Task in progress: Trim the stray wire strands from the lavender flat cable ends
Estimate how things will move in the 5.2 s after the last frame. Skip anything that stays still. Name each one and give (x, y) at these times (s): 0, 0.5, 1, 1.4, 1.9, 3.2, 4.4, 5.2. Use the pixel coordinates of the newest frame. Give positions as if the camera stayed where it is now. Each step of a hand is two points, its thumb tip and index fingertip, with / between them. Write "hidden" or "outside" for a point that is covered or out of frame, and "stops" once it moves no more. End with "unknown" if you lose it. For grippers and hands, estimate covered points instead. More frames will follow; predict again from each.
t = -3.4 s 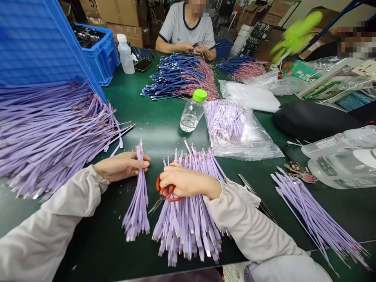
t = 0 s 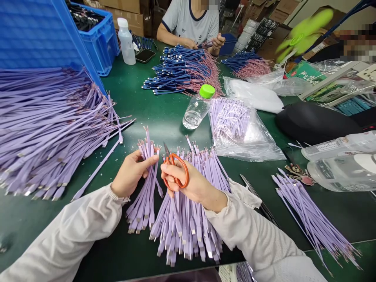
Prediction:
orange-handled scissors: (173, 166) (176, 157) (177, 155) (174, 157) (177, 154) (170, 158) (179, 155) (180, 151)
left hand: (161, 155)/(157, 155) (163, 158)/(155, 159) (162, 155)/(155, 157) (164, 156)/(158, 155) (164, 158)/(160, 157) (163, 158)/(157, 158) (164, 156)/(164, 157) (169, 159)/(165, 163)
right hand: (159, 165)/(164, 176) (169, 157)/(161, 148) (172, 157)/(163, 152) (173, 159)/(161, 149) (174, 154)/(165, 145) (170, 159)/(161, 147) (173, 154)/(167, 146) (166, 154)/(169, 156)

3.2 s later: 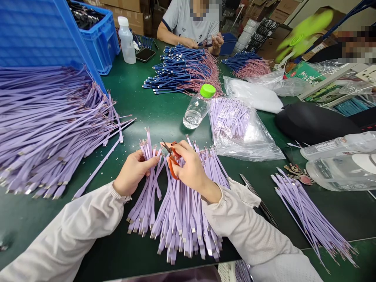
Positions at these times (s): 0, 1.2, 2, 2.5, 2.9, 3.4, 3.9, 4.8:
orange-handled scissors: (171, 157) (179, 154) (181, 150) (174, 152) (175, 153) (179, 154) (179, 158) (182, 151)
left hand: (163, 157)/(157, 157) (165, 155)/(165, 156) (170, 159)/(165, 162) (169, 159)/(165, 158) (170, 161)/(166, 160) (161, 152)/(159, 152) (162, 154)/(160, 155) (166, 159)/(165, 153)
right hand: (171, 158)/(161, 147) (174, 153)/(167, 145) (167, 153)/(169, 155) (168, 154)/(167, 153) (168, 154)/(168, 156) (176, 159)/(175, 154) (177, 160)/(179, 164) (175, 151)/(166, 146)

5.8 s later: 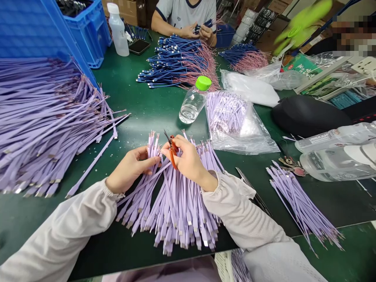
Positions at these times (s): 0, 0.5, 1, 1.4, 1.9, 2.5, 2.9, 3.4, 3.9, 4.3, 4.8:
orange-handled scissors: (172, 148) (173, 147) (171, 153) (172, 151) (170, 152) (174, 148) (177, 145) (177, 143) stops
left hand: (165, 158)/(161, 156) (163, 155)/(158, 155) (160, 150)/(155, 153) (160, 151)/(158, 152) (161, 152)/(157, 154) (163, 153)/(156, 154) (164, 154)/(158, 154) (164, 155)/(162, 150) (162, 150)/(156, 156) (159, 149)/(154, 153) (159, 149)/(156, 152)
right hand: (163, 150)/(165, 154) (164, 148)/(165, 151) (167, 151)/(159, 148) (167, 150)/(161, 147) (167, 151)/(157, 143) (170, 146)/(162, 141) (172, 143)/(164, 138) (168, 141)/(168, 143) (175, 143)/(169, 140) (181, 139)/(174, 135) (181, 138)/(175, 135)

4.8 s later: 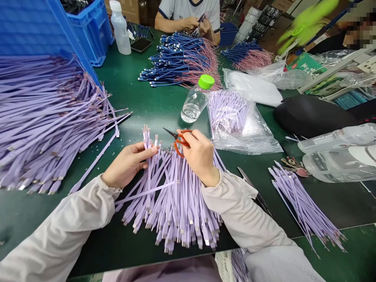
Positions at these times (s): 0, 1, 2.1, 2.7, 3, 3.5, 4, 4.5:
orange-handled scissors: (179, 140) (179, 145) (181, 144) (180, 142) (180, 138) (179, 140) (179, 146) (172, 156)
left hand: (162, 148)/(158, 150) (164, 149)/(161, 152) (160, 150)/(163, 153) (160, 146)/(160, 150) (158, 145)/(159, 150) (160, 147)/(162, 148) (155, 146)/(155, 139) (152, 145)/(153, 138)
right hand: (183, 137)/(177, 134) (174, 143)/(164, 136) (174, 142)/(166, 138) (176, 140)/(170, 135) (187, 137)/(179, 135) (184, 137)/(177, 133) (164, 149)/(163, 154) (160, 158)/(165, 170)

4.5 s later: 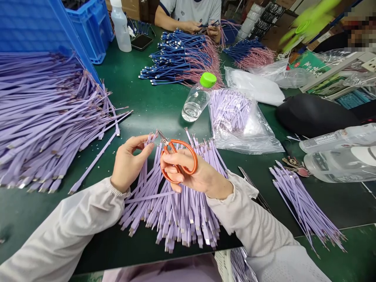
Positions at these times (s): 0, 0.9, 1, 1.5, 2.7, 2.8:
orange-handled scissors: (173, 155) (172, 147) (173, 146) (175, 145) (170, 154) (159, 169)
small bundle of lavender flat cables: (145, 186) (144, 186) (145, 186) (145, 186) (142, 189) (135, 201)
left hand: (152, 144)/(153, 137) (157, 146)/(153, 147) (158, 146)/(153, 148) (159, 146)/(154, 150) (161, 150)/(160, 143) (146, 143)/(147, 132)
right hand: (161, 157)/(166, 169) (172, 149)/(160, 133) (171, 149)/(160, 135) (172, 148)/(162, 138) (169, 152)/(159, 146) (159, 166)/(145, 161)

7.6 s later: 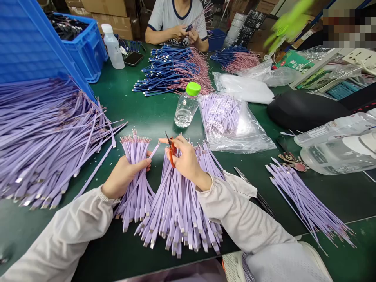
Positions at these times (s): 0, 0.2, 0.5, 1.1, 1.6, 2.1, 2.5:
thick bundle of lavender flat cables: (136, 180) (136, 180) (136, 181) (128, 183) (134, 185) stops
left hand: (155, 159)/(151, 154) (156, 158)/(151, 154) (155, 158)/(151, 154) (150, 159)/(150, 161) (151, 158)/(149, 159) (154, 158)/(149, 158) (160, 162)/(154, 164)
right hand: (168, 149)/(159, 142) (169, 149)/(160, 142) (169, 146)/(162, 145) (166, 145)/(173, 154) (163, 150)/(157, 140) (164, 149)/(157, 144) (158, 152)/(159, 151)

